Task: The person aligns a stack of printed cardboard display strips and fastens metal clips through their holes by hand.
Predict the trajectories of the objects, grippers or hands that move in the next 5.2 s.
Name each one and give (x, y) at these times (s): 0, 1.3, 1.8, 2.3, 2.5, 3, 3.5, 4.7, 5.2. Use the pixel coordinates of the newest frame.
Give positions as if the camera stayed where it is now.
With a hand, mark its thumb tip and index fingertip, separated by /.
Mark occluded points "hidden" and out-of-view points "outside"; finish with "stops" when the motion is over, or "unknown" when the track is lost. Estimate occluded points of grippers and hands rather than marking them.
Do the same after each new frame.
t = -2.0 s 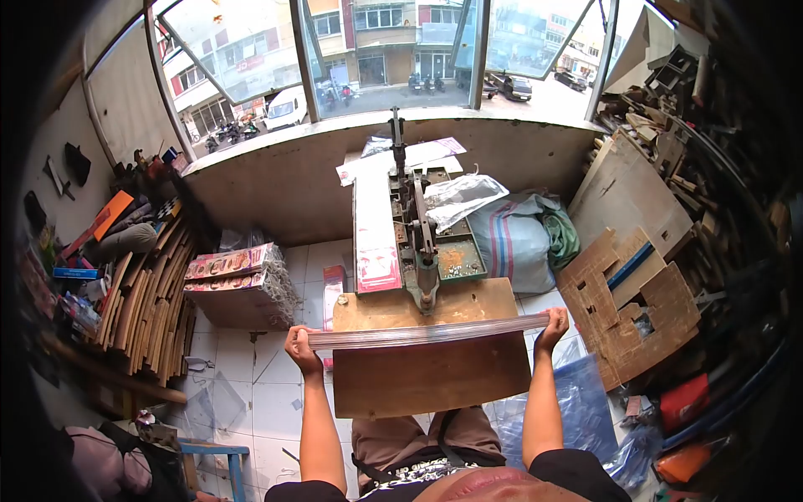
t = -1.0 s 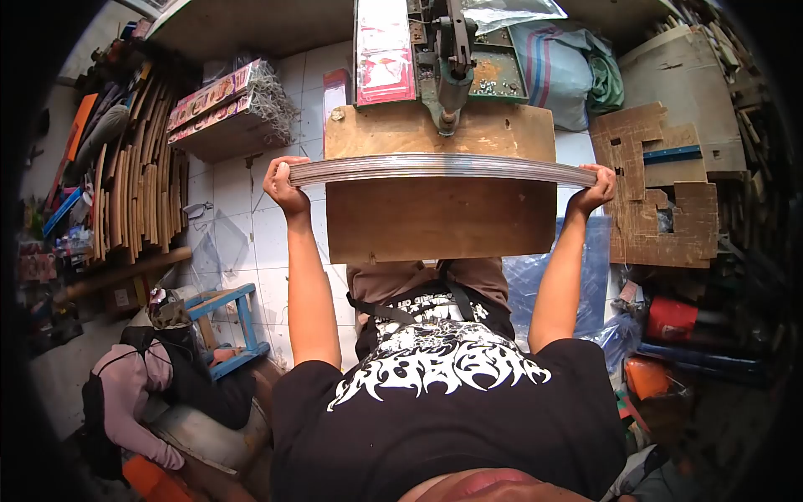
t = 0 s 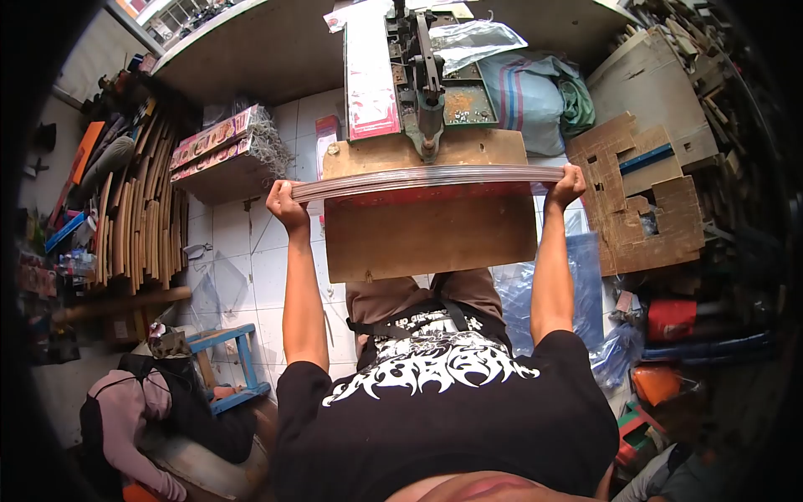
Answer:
stack of red printed cardboard strips: (427, 179) (424, 212) (424, 208) stops
white and pink long sheets: (370, 73) (370, 73) (370, 73) (370, 73) (370, 73) (353, 71) (342, 52) (351, 53) (364, 68)
left hand: (285, 182)/(296, 188) (298, 190)/(299, 203) (300, 184)/(299, 199) (291, 177)/(282, 183) (287, 181)/(281, 184) (302, 189)/(303, 187) (344, 127)/(345, 127) (347, 147)/(345, 145) (361, 208)/(359, 204)
right hand: (571, 165)/(562, 169) (538, 163)/(543, 177) (539, 156)/(544, 169) (493, 154)/(494, 149) (400, 168)/(399, 159) (380, 115)/(376, 122) (378, 69)/(365, 76) (376, 99)/(367, 107) (388, 142)/(375, 146)

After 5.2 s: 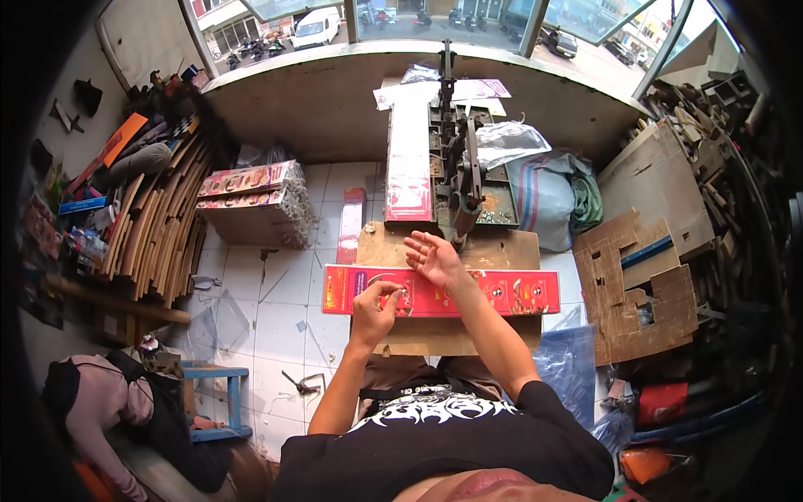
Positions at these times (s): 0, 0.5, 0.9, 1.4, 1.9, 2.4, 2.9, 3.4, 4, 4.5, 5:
thin metal wire clip: (401, 289) (444, 322) (435, 316) (443, 320) stops
left hand: (399, 291)/(397, 288) (440, 325)/(440, 320) (432, 320)/(432, 316) (438, 323)/(434, 321) (438, 330)/(435, 328) (437, 333)/(435, 331) (435, 324)/(434, 323) (434, 320)/(431, 319) (431, 320)/(428, 319) (430, 322)/(427, 321) (434, 332)/(431, 331)
right hand: (426, 235)/(413, 235) (452, 323)/(441, 325) (440, 322)/(438, 313) (448, 321)/(447, 306) (454, 320)/(449, 317) (454, 327)/(453, 321) (455, 322)/(454, 317) (453, 320)/(453, 314) (449, 319)/(450, 314) (449, 320)/(452, 317) (450, 332)/(451, 331)

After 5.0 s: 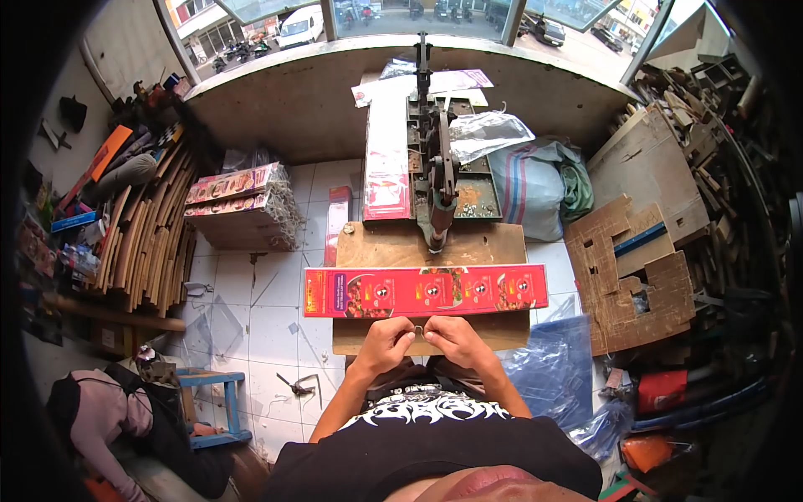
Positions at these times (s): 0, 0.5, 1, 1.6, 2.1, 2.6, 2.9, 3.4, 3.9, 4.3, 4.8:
left hand: (411, 334)/(409, 333) (407, 329)/(405, 335) (407, 324)/(407, 334) (408, 320)/(409, 334) (406, 323)/(409, 334) (410, 323)/(405, 334) (410, 324)/(403, 339) (405, 320)/(402, 342) (395, 314)/(397, 333) (402, 320)/(404, 324) (405, 324)/(403, 331)
right hand: (428, 334)/(430, 333) (426, 328)/(426, 333) (428, 325)/(428, 332) (431, 320)/(429, 334) (430, 323)/(429, 336) (429, 323)/(435, 334) (424, 328)/(433, 344) (424, 322)/(430, 346) (418, 325)/(416, 323) (422, 320)/(422, 320) (424, 323)/(427, 325)

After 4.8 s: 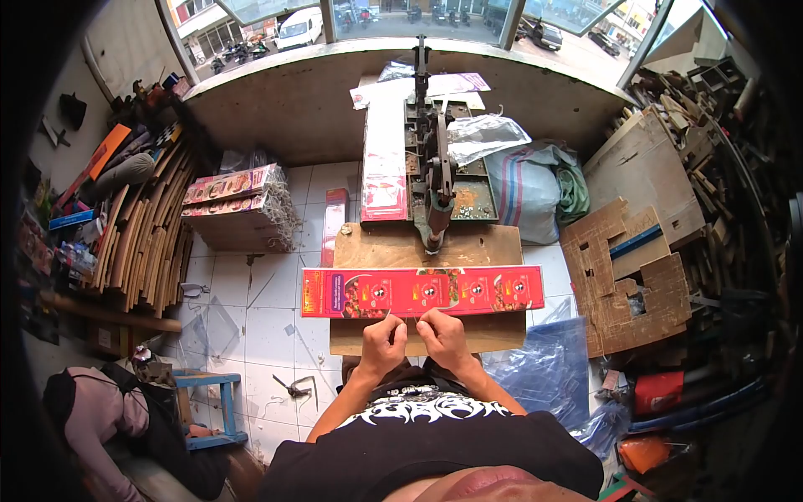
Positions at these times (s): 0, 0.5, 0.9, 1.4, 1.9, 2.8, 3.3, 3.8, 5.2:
thin metal wire clip: (412, 321) (414, 330) (412, 339) (414, 323) (414, 325) (412, 325) (419, 329) (417, 321) (423, 329)
left hand: (402, 324)/(401, 330) (404, 327)/(401, 342) (401, 321)/(401, 342) (401, 321)/(402, 341) (406, 324)/(400, 347) (401, 317)/(403, 333) (406, 320)/(407, 329) (407, 322)/(407, 331) (417, 329)/(413, 327)
right hand: (421, 322)/(424, 324) (423, 326)/(423, 337) (422, 322)/(421, 337) (424, 323)/(424, 335) (423, 324)/(430, 346) (422, 322)/(421, 320) (427, 320)/(427, 320) stops

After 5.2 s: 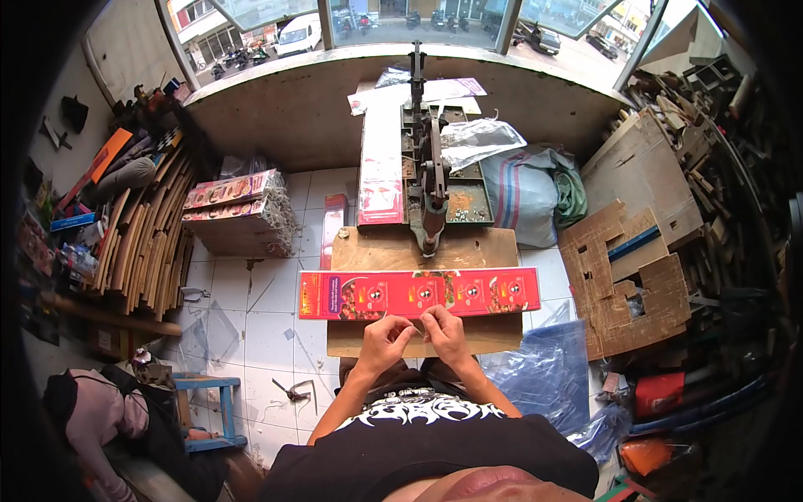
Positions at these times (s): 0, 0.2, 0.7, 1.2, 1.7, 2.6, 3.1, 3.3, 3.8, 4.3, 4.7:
stack of red printed cardboard strips: (420, 292) (420, 292) (420, 292) (420, 292) (420, 292) (419, 295) (416, 297) (416, 303) (410, 321) (409, 327) (391, 316)
left hand: (412, 329)/(409, 327) (408, 327)/(405, 327) (408, 337)/(403, 342) (402, 330)/(402, 337) (404, 347)/(404, 344) (306, 304)/(298, 300) (306, 302)/(308, 298) (306, 307)/(309, 304) (305, 337)/(295, 332) (297, 343)/(290, 337) (310, 327)/(308, 312)
right hand: (427, 315)/(424, 321) (424, 317)/(424, 322) (418, 326)/(423, 331) (412, 325)/(409, 326) (421, 336)/(419, 332) (542, 294)/(540, 293) (545, 293)/(540, 293) (545, 300)/(539, 300) (540, 319)/(537, 317) (538, 324)/(535, 323) (551, 312)/(548, 312)

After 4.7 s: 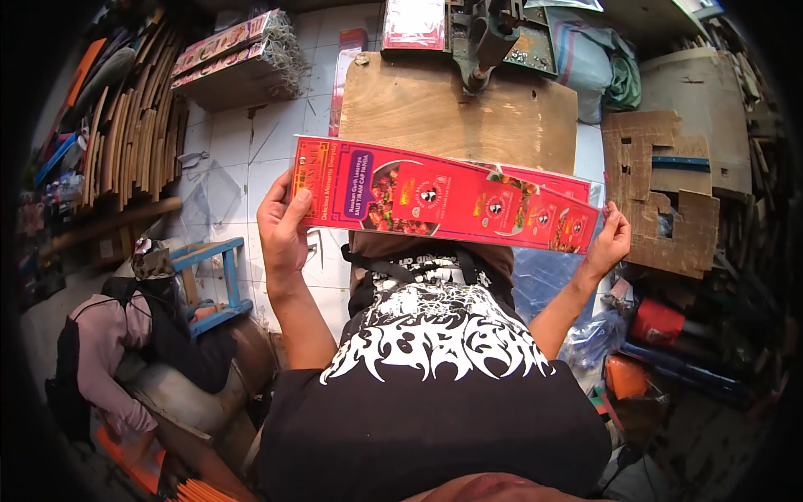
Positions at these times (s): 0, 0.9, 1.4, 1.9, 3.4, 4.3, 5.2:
single red printed cardboard strip: (462, 201) (459, 229) (456, 230) (452, 232) (462, 228) (484, 205) (481, 204)
thin metal wire clip: hidden (466, 197) (460, 201) (451, 206) (470, 198) (444, 216) (437, 214)
left hand: (304, 188)/(304, 164) (438, 225)/(449, 181) (436, 231)/(447, 180) (432, 233)/(443, 179) (438, 233)/(442, 209) (431, 219)/(434, 192) (420, 214)/(425, 195)
right hand: (614, 209)/(609, 207) (469, 205)/(471, 199) (462, 207)/(469, 205) (456, 209)/(466, 204) (468, 202)/(471, 202) (444, 222)/(450, 222) (436, 221)/(445, 218)

